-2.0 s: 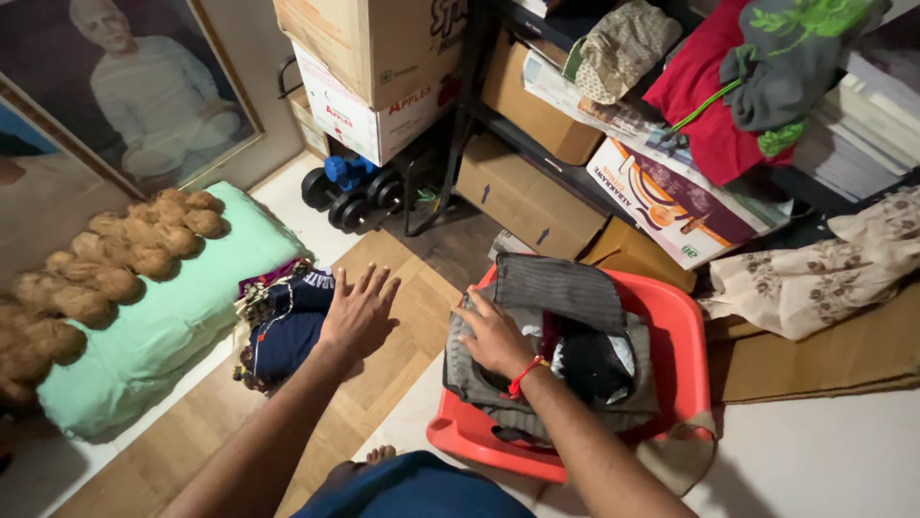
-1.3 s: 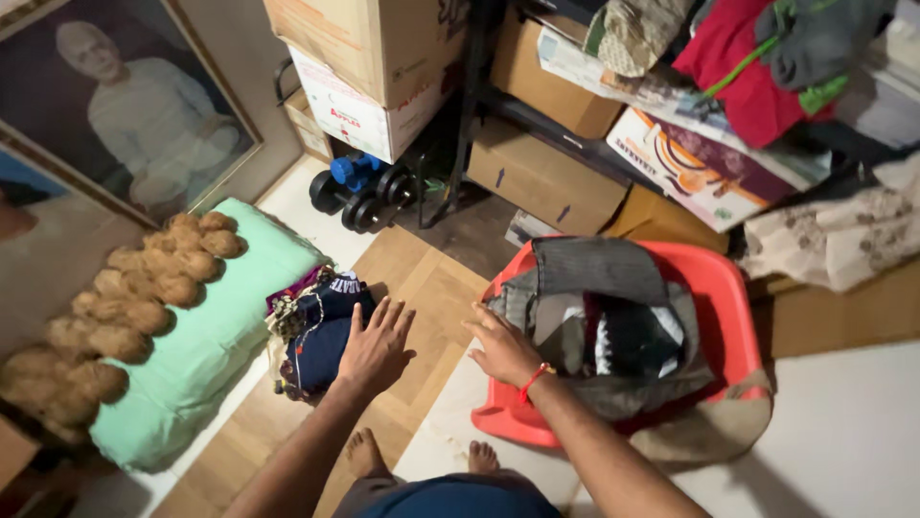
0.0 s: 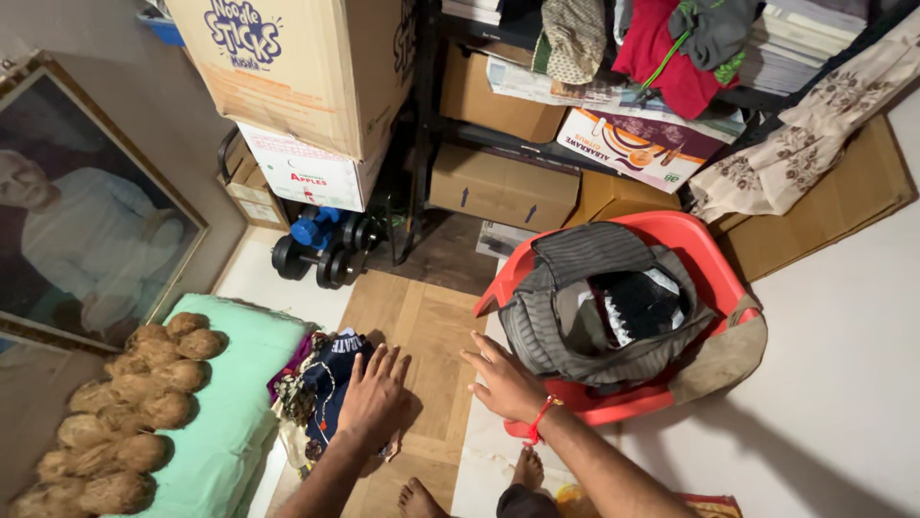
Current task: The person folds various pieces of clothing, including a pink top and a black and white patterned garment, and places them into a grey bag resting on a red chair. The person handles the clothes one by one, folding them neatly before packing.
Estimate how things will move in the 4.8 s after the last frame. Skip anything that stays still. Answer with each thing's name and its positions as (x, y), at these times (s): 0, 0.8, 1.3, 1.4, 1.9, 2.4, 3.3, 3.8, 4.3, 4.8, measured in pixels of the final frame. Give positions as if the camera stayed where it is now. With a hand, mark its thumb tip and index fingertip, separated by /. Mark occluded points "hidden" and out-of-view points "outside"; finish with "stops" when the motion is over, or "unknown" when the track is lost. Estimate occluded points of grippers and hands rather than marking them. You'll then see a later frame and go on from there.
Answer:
left hand: (407, 399)/(404, 355) (443, 381)/(433, 352) (428, 470)/(418, 425) (430, 488)/(419, 443) (344, 503)/(370, 464) (244, 517)/(262, 465) (262, 509)/(284, 453) (292, 476)/(311, 421) (292, 442)/(313, 396) (299, 424)/(319, 381)
right hand: (474, 388)/(465, 353) (475, 381)/(484, 353) (497, 460)/(509, 424) (495, 478)/(509, 437) (448, 517)/(469, 465) outside/(379, 474) outside/(358, 481) (366, 487)/(386, 438) (358, 455)/(377, 411) (352, 439)/(372, 400)

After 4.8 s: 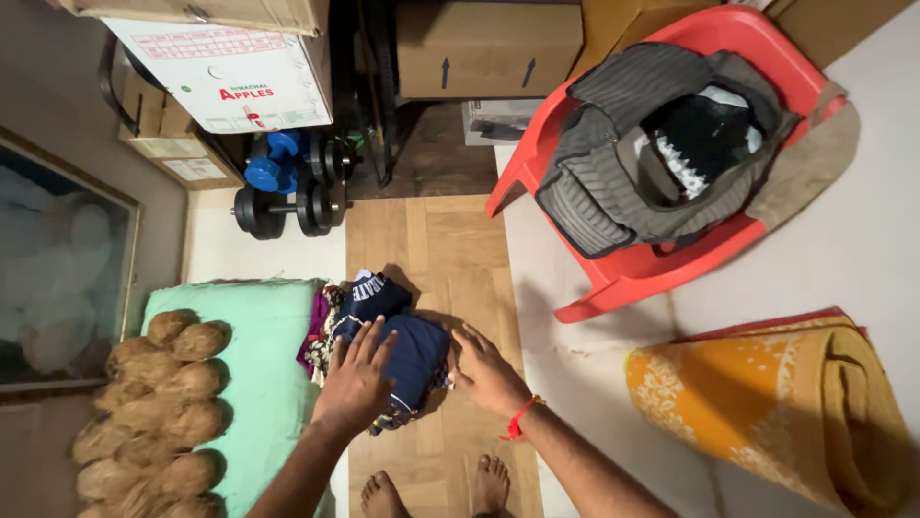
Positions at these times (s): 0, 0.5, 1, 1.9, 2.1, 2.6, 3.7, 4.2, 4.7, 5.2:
stack of folded clothes with magenta top: (319, 331) (319, 331) (319, 331) (319, 331) (319, 331) (319, 331) (319, 331) (341, 330) stops
left hand: (391, 381)/(394, 329) (393, 337)/(393, 297) (382, 323)/(378, 293) (434, 385)/(413, 343) (419, 368)/(404, 339) (395, 329)/(383, 307) (366, 316)/(336, 319) (363, 329)/(322, 318) (357, 336)/(356, 336) (351, 333)/(343, 330)
right hand: (451, 376)/(456, 329) (443, 340)/(445, 303) (428, 328)/(429, 295) (440, 365)/(418, 317) (432, 363)/(410, 318) (439, 348)/(424, 343) (424, 366)/(421, 340) (408, 354)/(394, 322) (405, 353)/(387, 324) (398, 347)/(372, 326)

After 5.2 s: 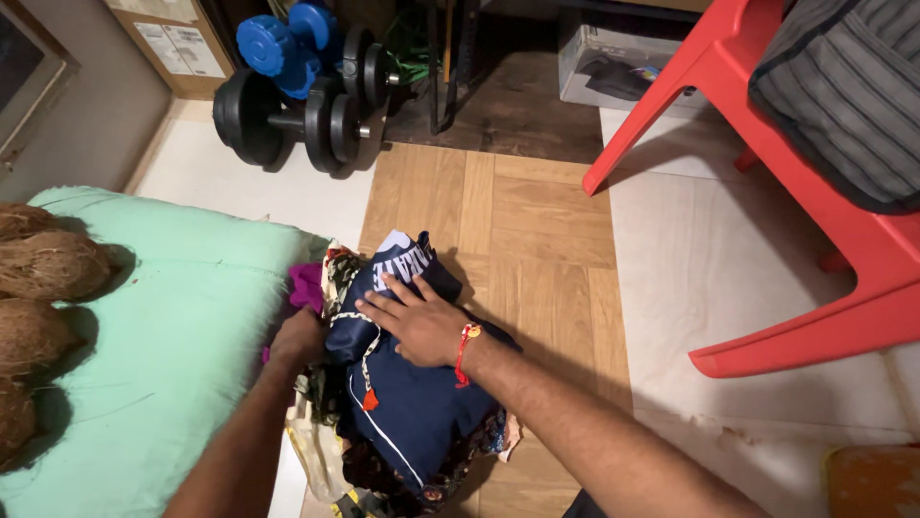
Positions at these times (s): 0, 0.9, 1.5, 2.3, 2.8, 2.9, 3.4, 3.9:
stack of folded clothes with magenta top: (313, 317) (378, 271) (393, 272) (404, 280) (445, 154) outside hidden hidden
left hand: (329, 326)/(318, 319) (395, 257)/(365, 239) (391, 238)/(393, 245) (376, 220)/(382, 235) (402, 185)/(403, 195) (400, 142)/(402, 161) unknown
right hand: (402, 355)/(360, 303) (444, 234)/(395, 247) (467, 233)/(423, 237) (483, 217)/(432, 232) (470, 216)/(462, 215) (483, 191)/(476, 194) unknown

